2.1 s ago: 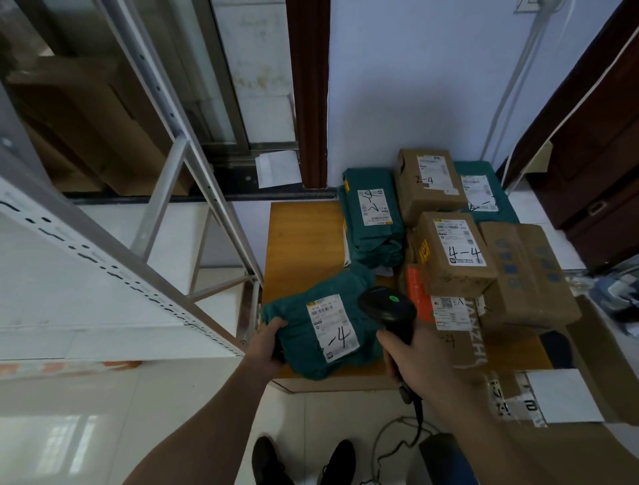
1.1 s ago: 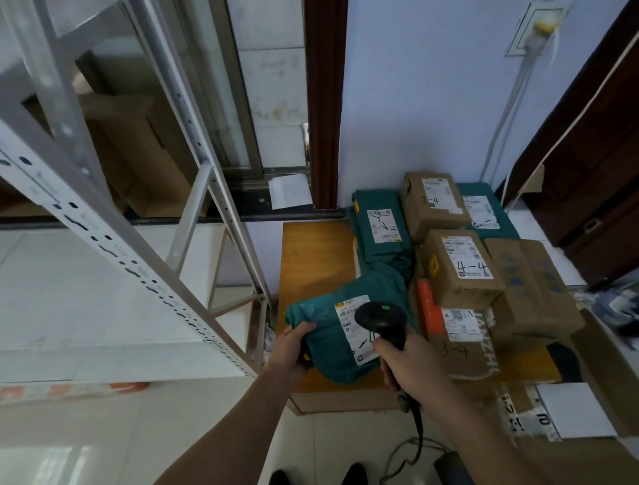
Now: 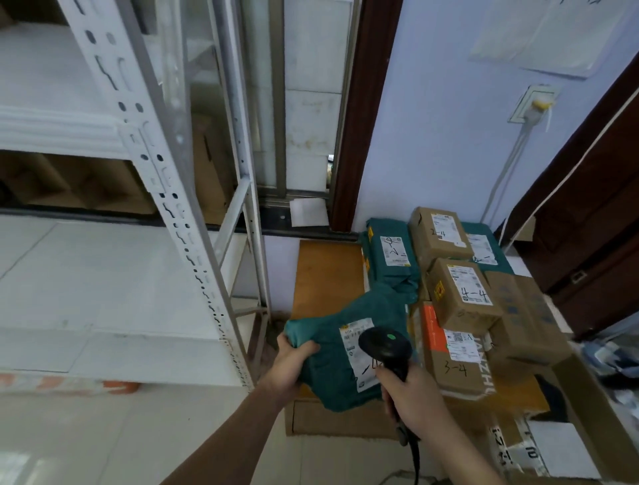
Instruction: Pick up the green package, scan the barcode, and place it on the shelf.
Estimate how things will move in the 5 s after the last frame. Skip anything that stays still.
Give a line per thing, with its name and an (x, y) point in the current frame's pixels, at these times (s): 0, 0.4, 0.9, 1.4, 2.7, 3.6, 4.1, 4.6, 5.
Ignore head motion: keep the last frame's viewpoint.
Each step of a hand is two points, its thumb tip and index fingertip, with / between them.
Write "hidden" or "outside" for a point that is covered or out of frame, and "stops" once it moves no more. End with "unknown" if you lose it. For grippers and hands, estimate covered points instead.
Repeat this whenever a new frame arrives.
black handheld barcode scanner: (388, 350) (414, 374) (298, 384) outside outside outside outside outside outside
large green package with white label: (347, 348) (353, 367) (243, 373) outside outside outside outside outside outside
left hand: (324, 346)/(301, 331) (331, 378)/(301, 360) (203, 411)/(180, 392) outside outside outside outside outside outside
right hand: (377, 371)/(384, 388) (406, 401)/(415, 414) (293, 425)/(310, 442) outside outside outside outside outside outside

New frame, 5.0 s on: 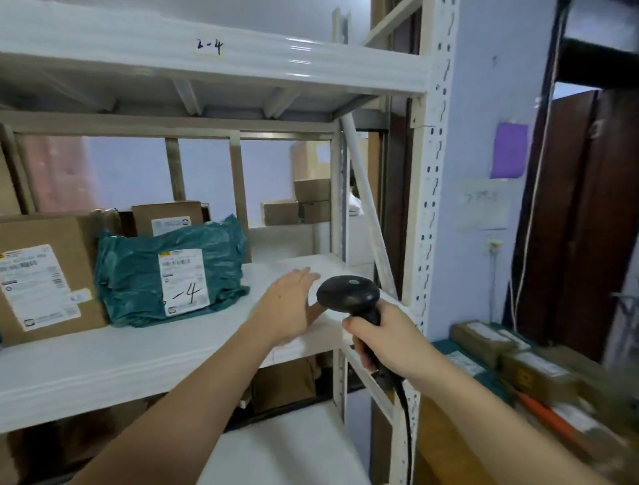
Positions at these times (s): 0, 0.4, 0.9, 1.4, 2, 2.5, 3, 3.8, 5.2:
black handheld barcode scanner: (352, 299) (503, 341) outside outside (619, 364) (552, 349) (532, 350) (524, 350) (518, 362)
green package marked 2-4: (461, 362) (461, 362) (461, 362) (461, 362) (461, 362) (461, 362) (461, 362) (461, 361) (470, 381)
left hand: (332, 297)/(319, 273) (442, 322)/(425, 295) (542, 391)/(514, 364) (568, 392)/(544, 372) (541, 381)/(521, 372) (499, 374)/(479, 375) (481, 372)/(464, 385) (466, 377)/(462, 384) (447, 375)/(446, 384)
right hand: (346, 320)/(349, 327) (493, 363)/(504, 378) outside outside (615, 377)/(622, 378) (555, 363)/(558, 364) (533, 360)/(538, 359) (524, 358)/(530, 360) (522, 372)/(527, 375)

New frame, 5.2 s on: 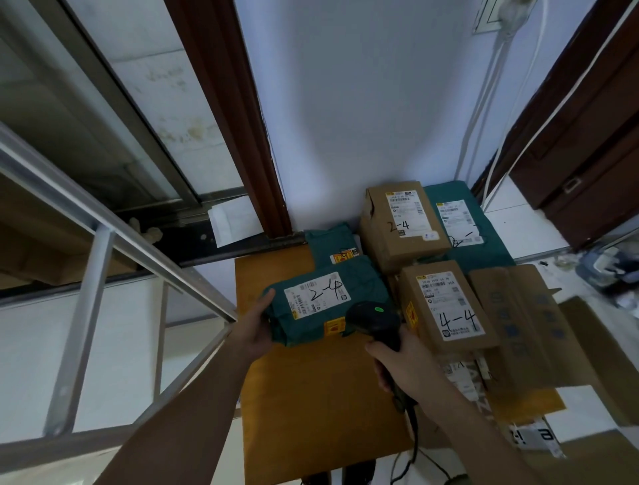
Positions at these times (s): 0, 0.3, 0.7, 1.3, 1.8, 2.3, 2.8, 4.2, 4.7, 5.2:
black handheld barcode scanner: (376, 322) (369, 325) (370, 331) (376, 322) (363, 324) (356, 344) (301, 436) hidden outside outside
green package marked 2-4: (324, 298) (320, 299) (313, 306) (324, 324) (330, 332) (315, 347) (266, 471) outside outside outside
left hand: (279, 294)/(288, 295) (297, 314)/(293, 305) (273, 300)/(271, 301) (301, 284)/(305, 285) (314, 299)/(314, 294) (299, 304)/(302, 298) (219, 400)/(235, 395) outside outside outside
right hand: (366, 346)/(372, 354) (359, 349)/(367, 357) (358, 356)/(365, 362) (357, 346)/(368, 359) (349, 347)/(355, 358) (339, 367)/(347, 374) (299, 475)/(311, 483) outside outside outside

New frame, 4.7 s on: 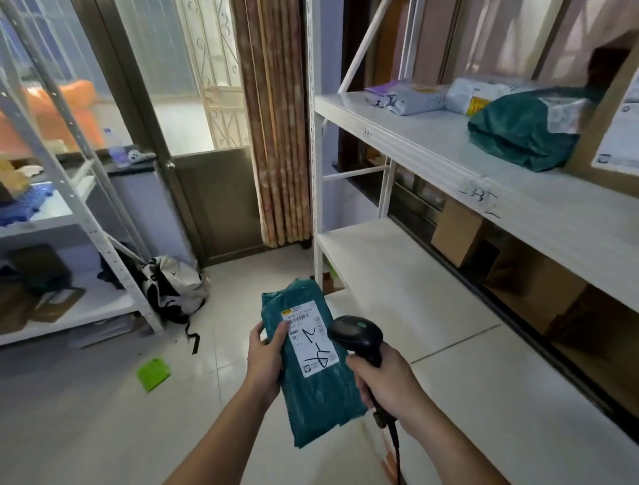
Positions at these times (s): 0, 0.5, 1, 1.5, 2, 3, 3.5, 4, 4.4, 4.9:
black handheld barcode scanner: (357, 338) (330, 238) (358, 214) (358, 203) (352, 205) (366, 221) (352, 332) outside hidden hidden
green package marked 2-4: (313, 360) (298, 249) (336, 213) (340, 209) (336, 201) (349, 184) hidden hidden hidden hidden
left hand: (287, 324)/(275, 321) (300, 251)/(287, 248) (341, 220)/(334, 223) (354, 220)/(352, 226) (351, 230)/(355, 224) (372, 255)/(397, 250) (398, 392)/(452, 414) outside unknown
right hand: (350, 360)/(357, 368) (320, 250)/(322, 257) (350, 222)/(350, 226) (349, 208)/(348, 209) (343, 209)/(342, 209) (355, 222)/(355, 224) (343, 326)/(340, 327) outside unknown

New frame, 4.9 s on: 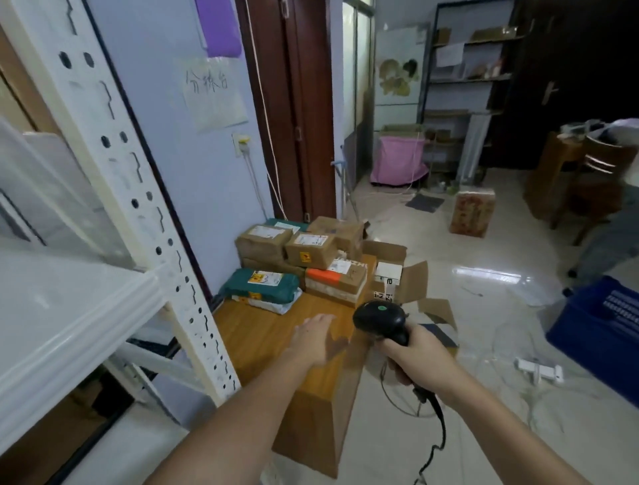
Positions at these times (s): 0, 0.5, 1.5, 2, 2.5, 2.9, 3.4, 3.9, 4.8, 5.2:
black handheld barcode scanner: (382, 322) (339, 255) (308, 247) (298, 251) (298, 255) (307, 256) (302, 256) (301, 254) (290, 252) (293, 255)
green package with yellow sticker: (261, 285) (261, 285) (263, 283) (259, 299) (264, 303) (277, 306) (267, 299) (268, 297) (284, 293) (284, 298)
left hand: (349, 339)/(335, 311) (315, 292)/(300, 286) (278, 284)/(282, 295) (268, 304)/(267, 313) (243, 305)/(249, 311) (252, 299)/(264, 309) (238, 304)/(248, 309) (272, 290)/(267, 301) (278, 284)/(269, 287) (276, 287)/(268, 295)
right hand: (381, 342)/(379, 336) (339, 269)/(341, 265) (311, 254)/(313, 253) (302, 259)/(309, 257) (303, 263)/(306, 262) (310, 264)/(310, 264) (306, 265)/(312, 265) (305, 262)/(307, 261) (294, 259)/(297, 261) (297, 263)/(298, 263)

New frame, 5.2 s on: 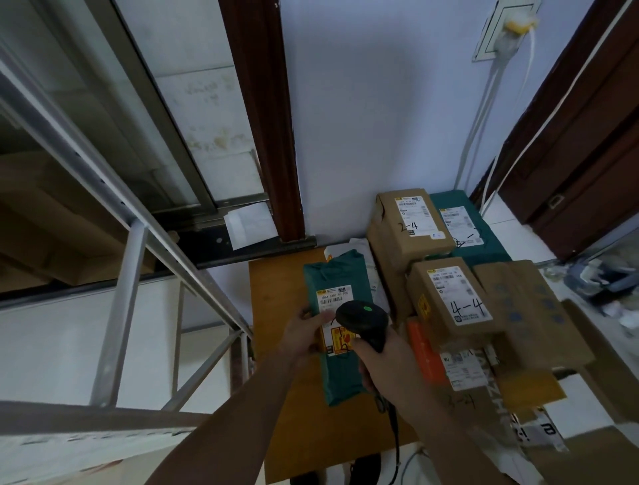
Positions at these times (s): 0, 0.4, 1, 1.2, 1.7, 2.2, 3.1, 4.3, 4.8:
black handheld barcode scanner: (363, 322) (351, 350) outside outside hidden hidden outside outside outside
green package with yellow sticker: (341, 328) (314, 361) outside outside outside outside outside outside outside
left hand: (333, 315)/(324, 308) (288, 326)/(297, 329) outside outside outside outside outside outside outside
right hand: (352, 342)/(356, 343) (342, 379)/(350, 387) outside outside unknown

